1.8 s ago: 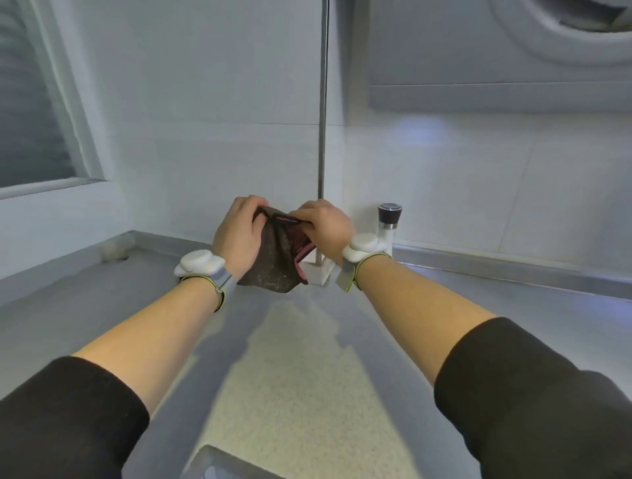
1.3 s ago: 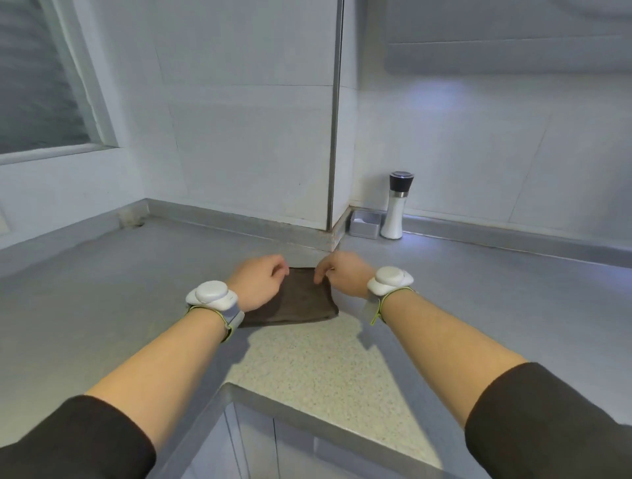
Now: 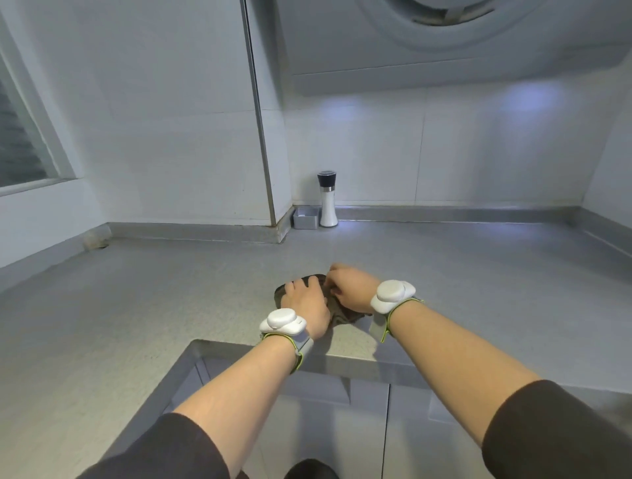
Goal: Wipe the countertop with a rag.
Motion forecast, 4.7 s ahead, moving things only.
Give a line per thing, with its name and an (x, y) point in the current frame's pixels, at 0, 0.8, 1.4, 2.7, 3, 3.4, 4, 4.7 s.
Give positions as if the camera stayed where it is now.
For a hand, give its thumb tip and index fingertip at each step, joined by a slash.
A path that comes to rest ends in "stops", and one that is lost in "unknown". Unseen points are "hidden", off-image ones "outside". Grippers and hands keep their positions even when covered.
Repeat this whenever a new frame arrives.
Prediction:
dark brown rag: (324, 299) (220, 274) (247, 313) (403, 289) (363, 292) (397, 300) (547, 384) (535, 304)
left hand: (320, 297)/(312, 286) (218, 270)/(219, 259) (246, 311)/(231, 301) (400, 286)/(386, 275) (364, 285)/(350, 276) (397, 298)/(384, 287) (539, 374)/(525, 377) (523, 295)/(532, 279)
right hand: (333, 287)/(330, 287) (233, 262)/(227, 261) (253, 295)/(244, 296) (408, 266)/(396, 264) (367, 272)/(355, 271) (405, 282)/(390, 280) (550, 349)/(528, 347) (563, 298)/(544, 283)

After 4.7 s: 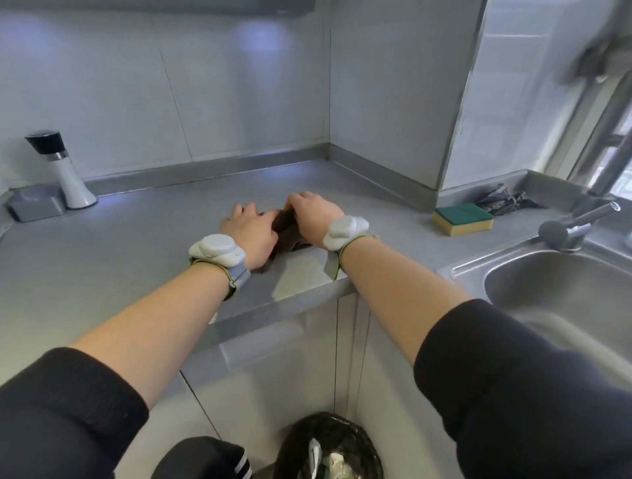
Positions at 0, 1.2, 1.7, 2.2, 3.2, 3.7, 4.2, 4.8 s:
dark brown rag: (284, 233) (313, 262) (280, 233) (285, 207) (276, 216) (282, 231) (289, 235) (368, 216)
left hand: (271, 228)/(279, 212) (285, 241)/(296, 252) (265, 187)/(268, 204) (270, 166)/(268, 168) (267, 195)/(271, 188) (266, 222)/(274, 214) (279, 225)/(273, 224) (360, 204)/(360, 215)
right hand: (301, 221)/(288, 212) (314, 230)/(313, 231) (268, 208)/(266, 182) (311, 172)/(305, 180) (277, 229)/(273, 236) (296, 207)/(297, 209) (291, 226)/(293, 218) (382, 206)/(379, 202)

